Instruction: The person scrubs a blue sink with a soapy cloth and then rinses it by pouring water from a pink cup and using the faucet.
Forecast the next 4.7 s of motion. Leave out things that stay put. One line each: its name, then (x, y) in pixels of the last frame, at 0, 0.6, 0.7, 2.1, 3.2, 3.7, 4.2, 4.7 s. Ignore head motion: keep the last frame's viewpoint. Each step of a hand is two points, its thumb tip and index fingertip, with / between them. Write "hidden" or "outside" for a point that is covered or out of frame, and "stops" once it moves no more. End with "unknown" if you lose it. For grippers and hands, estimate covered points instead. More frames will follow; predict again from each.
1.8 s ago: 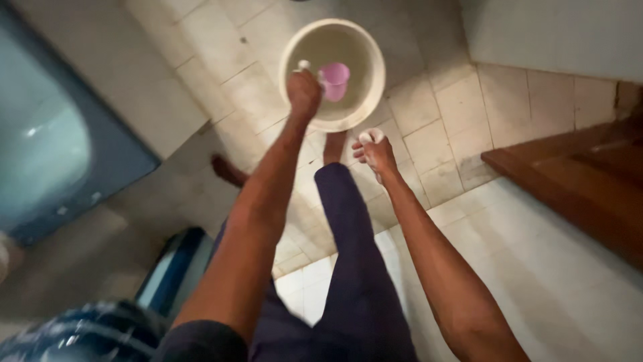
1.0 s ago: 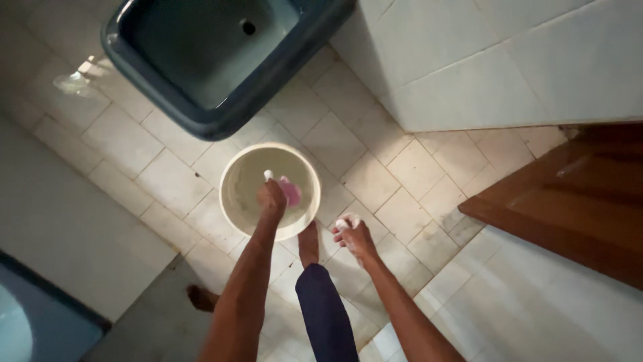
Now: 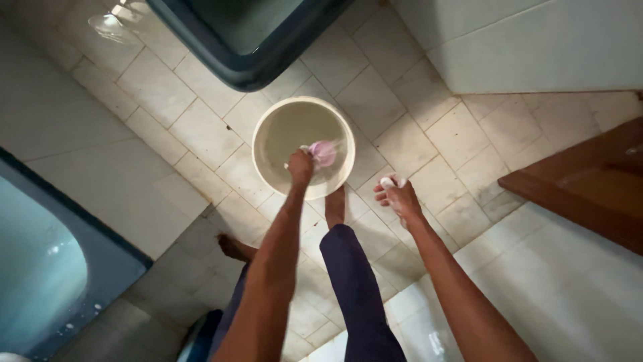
pink plastic cup: (323, 154) outside outside outside outside hidden outside outside
left hand: (310, 155)/(306, 158) outside outside outside unknown
right hand: (384, 181)/(379, 183) outside outside outside outside outside outside outside

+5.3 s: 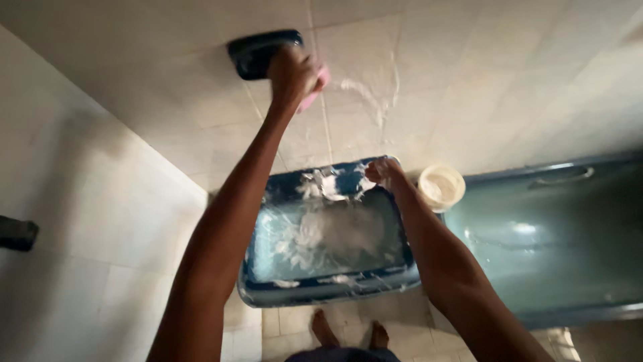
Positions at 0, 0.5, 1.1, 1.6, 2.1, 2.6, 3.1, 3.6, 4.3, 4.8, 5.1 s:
pink plastic cup: (313, 85) (320, 205) outside outside outside outside outside (365, 258) (388, 91) (375, 156) (397, 105)
left hand: (311, 56)/(315, 64) (314, 191)/(313, 206) outside outside outside outside outside (356, 259)/(354, 272) (382, 90)/(383, 97) (369, 145)/(371, 156) (392, 103)/(393, 116)
right hand: (376, 164)/(373, 166) (422, 295)/(417, 292) outside outside outside outside outside (386, 264)/(383, 261) (393, 111)/(389, 116) (372, 140)/(371, 148) (396, 118)/(391, 127)

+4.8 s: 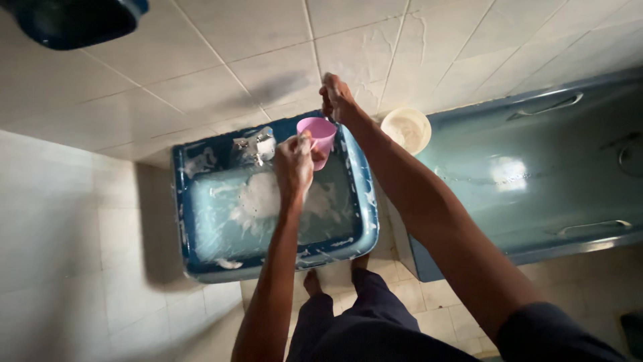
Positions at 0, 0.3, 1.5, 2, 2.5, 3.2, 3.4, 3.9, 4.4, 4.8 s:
pink plastic cup: (316, 139) (339, 55) (270, 190) (260, 173) (290, 217) outside outside outside outside outside
left hand: (305, 127)/(313, 136) (329, 55)/(336, 71) (266, 191)/(276, 198) (284, 180)/(283, 181) (290, 228)/(287, 225) outside outside outside outside outside
right hand: (325, 79)/(325, 90) (354, 42)/(349, 56) (293, 146)/(297, 150) (293, 155)/(296, 158) (320, 198)/(316, 197) outside outside outside outside outside

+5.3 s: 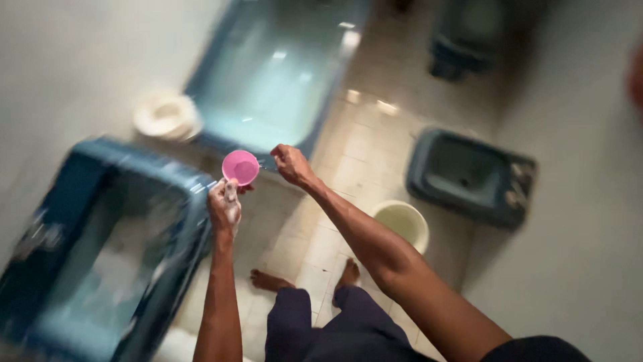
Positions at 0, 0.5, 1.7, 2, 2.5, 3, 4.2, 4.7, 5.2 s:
pink plastic cup: (240, 168) (28, 357) outside outside outside outside outside (86, 259) (326, 194)
left hand: (231, 180)/(244, 186) outside outside outside outside outside outside (92, 259)/(95, 262) (325, 200)/(319, 203)
right hand: (279, 155)/(275, 154) (92, 270)/(91, 276) (0, 218)/outside (4, 251)/outside (0, 300)/outside outside (12, 271)/(12, 277) (179, 230)/(186, 244) (348, 220)/(345, 226)

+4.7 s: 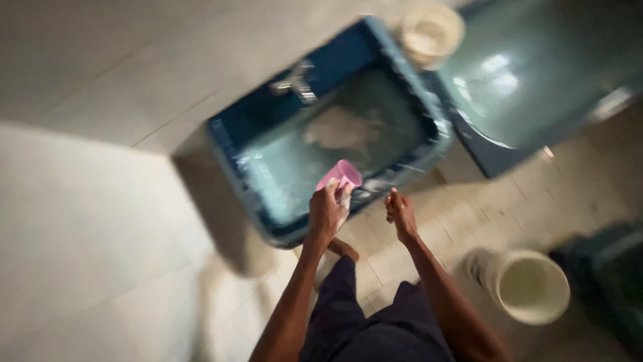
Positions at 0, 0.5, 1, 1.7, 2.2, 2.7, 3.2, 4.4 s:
pink plastic cup: (341, 177) (572, 255) (559, 296) (510, 279) (615, 290) (512, 166) (371, 133) (338, 35)
left hand: (350, 183)/(342, 184) (570, 261)/(553, 257) (553, 299)/(545, 299) (509, 275)/(504, 272) (608, 285)/(592, 291) (498, 170)/(496, 182) (361, 142)/(366, 157) (333, 39)/(339, 52)
right hand: (395, 188)/(389, 204) (541, 281)/(529, 281) (573, 336)/(570, 337) (561, 344)/(558, 342) (635, 341)/(631, 338) (541, 186)/(535, 184) (410, 152)/(409, 149) (328, 44)/(312, 22)

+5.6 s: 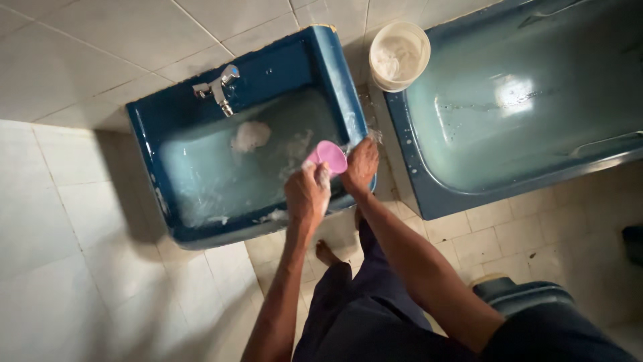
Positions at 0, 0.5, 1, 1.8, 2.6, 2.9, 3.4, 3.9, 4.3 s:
pink plastic cup: (328, 160) (337, 210) (312, 250) (235, 300) (476, 359) (471, 322) (461, 334) (502, 326) (409, 314)
left hand: (327, 166)/(320, 171) (342, 214)/(338, 217) (323, 254)/(321, 252) (245, 306)/(245, 303) outside (467, 334)/(463, 333) (454, 333)/(449, 326) (491, 329)/(483, 331) (400, 322)/(400, 329)
right hand: (347, 148)/(369, 130) (355, 185)/(382, 168) (329, 230)/(330, 215) (300, 283)/(293, 277) outside outside outside outside/(538, 355) (441, 315)/(440, 299)

